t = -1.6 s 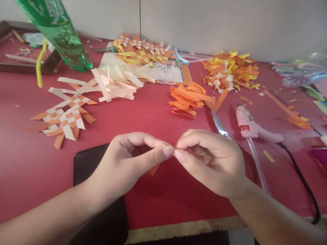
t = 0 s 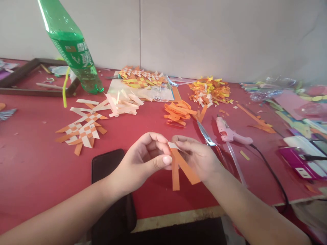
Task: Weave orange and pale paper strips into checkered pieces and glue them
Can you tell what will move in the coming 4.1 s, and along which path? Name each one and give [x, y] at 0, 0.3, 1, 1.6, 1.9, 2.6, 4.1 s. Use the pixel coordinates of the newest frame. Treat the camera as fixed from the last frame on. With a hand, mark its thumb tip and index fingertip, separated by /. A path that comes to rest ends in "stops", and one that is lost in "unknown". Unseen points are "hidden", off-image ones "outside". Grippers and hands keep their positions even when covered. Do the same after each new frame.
joined orange and pale paper strips: [176, 158] [173, 160] [166, 158] [167, 157] [167, 145] [165, 155] [171, 155]
left hand: [174, 156]/[166, 147] [169, 150]/[164, 142] [164, 155]/[165, 142] [163, 144]/[159, 148] [165, 147]/[159, 152] [162, 155]/[152, 145] [176, 156]/[166, 155]
right hand: [175, 141]/[180, 152] [175, 143]/[180, 154] [173, 148]/[175, 154] [171, 153]/[173, 138] [171, 149]/[172, 145] [172, 152]/[170, 150] [142, 106]/[145, 104]

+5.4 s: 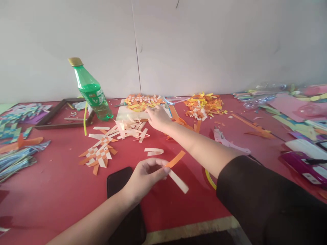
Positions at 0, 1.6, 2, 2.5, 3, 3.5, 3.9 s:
joined orange and pale paper strips: [170, 167] [160, 152] stops
pink hot glue gun: [225, 141] [224, 140] [199, 160] [193, 166] stops
left hand: [170, 168]/[169, 168] [158, 154]/[155, 158] [156, 153]/[154, 156] [156, 156]/[156, 159] stops
right hand: [149, 117]/[146, 113] [209, 148]/[205, 145] [195, 164]/[185, 157] [193, 164]/[184, 163] unknown

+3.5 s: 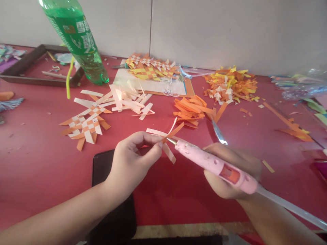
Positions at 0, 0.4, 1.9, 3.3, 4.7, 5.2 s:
joined orange and pale paper strips: [166, 139] [165, 138] [164, 132] [172, 146] [174, 152] [176, 155]
pink hot glue gun: [215, 166] [217, 164] [254, 136] [253, 139] stops
folded pale paper strip: [178, 139] [178, 139] [178, 139] [200, 149] [178, 163] [179, 167]
left hand: [161, 143]/[160, 148] [161, 141]/[160, 146] [158, 135]/[154, 139] [168, 148]/[164, 150] [173, 155]/[170, 155] [173, 158]/[172, 157]
right hand: [212, 158]/[206, 161] [212, 158]/[205, 162] [269, 132]/[259, 129] [195, 137]/[209, 138] [181, 154]/[179, 145] [182, 155]/[181, 153]

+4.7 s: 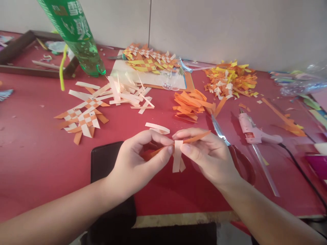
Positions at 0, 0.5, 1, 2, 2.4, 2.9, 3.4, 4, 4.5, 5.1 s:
folded pale paper strip: [178, 155] [178, 159] [179, 161] [182, 161] [179, 151] [182, 154] [182, 155] [180, 152] [181, 151] hidden
left hand: [173, 147]/[170, 147] [173, 151]/[172, 150] [174, 150]/[173, 149] [175, 152]/[174, 152] [170, 139]/[166, 143] [174, 143]/[172, 142] [175, 143]/[173, 143] [174, 141]/[172, 145] [172, 141]/[171, 142] [160, 131]/[160, 123]
right hand: [181, 147]/[179, 137] [182, 148]/[181, 145] [182, 148]/[178, 149] [179, 149]/[179, 154] [176, 147]/[176, 150] [177, 146]/[178, 153] [174, 151]/[180, 154] [171, 150]/[178, 157] [173, 148]/[182, 158] [192, 143]/[186, 143]

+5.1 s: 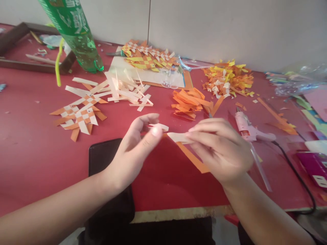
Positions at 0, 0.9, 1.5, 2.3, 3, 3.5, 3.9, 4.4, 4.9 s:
joined orange and pale paper strips: [178, 140] [177, 144] [181, 138] [166, 128] [167, 132] [167, 133] stops
pink hot glue gun: [248, 130] [248, 130] [248, 130] [248, 130] [249, 149] hidden hidden hidden hidden
left hand: [159, 127]/[159, 120] [181, 152]/[174, 138] [178, 144]/[162, 129] [164, 128]/[158, 142] [165, 135]/[158, 150] [167, 135]/[162, 146] [168, 138]/[162, 150] stops
right hand: [190, 139]/[185, 139] [219, 134]/[208, 118] [192, 137]/[188, 140] [256, 136]/[254, 124] unknown

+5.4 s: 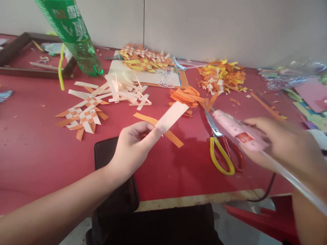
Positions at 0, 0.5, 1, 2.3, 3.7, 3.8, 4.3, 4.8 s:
joined orange and pale paper strips: [163, 127] [145, 103] [143, 105] [165, 140] [164, 141] [164, 142] stops
pink hot glue gun: [240, 132] [246, 128] stops
folded pale paper strip: [160, 121] [160, 121] [161, 136] [178, 136] [174, 135] [171, 136] [171, 138] [168, 140]
left hand: [163, 127]/[156, 141] [141, 104]/[142, 115] [138, 105]/[140, 115] [173, 144]/[166, 134] [169, 136]/[166, 141] [170, 138]/[167, 142] [157, 135]/[161, 135] [157, 143]/[161, 145]
right hand: [241, 135]/[241, 127] [247, 124]/[239, 116] [158, 122]/[161, 125] [177, 139]/[168, 134] [178, 143]/[173, 144] [178, 144]/[170, 144] [177, 147]/[167, 147] [172, 149]/[164, 152]

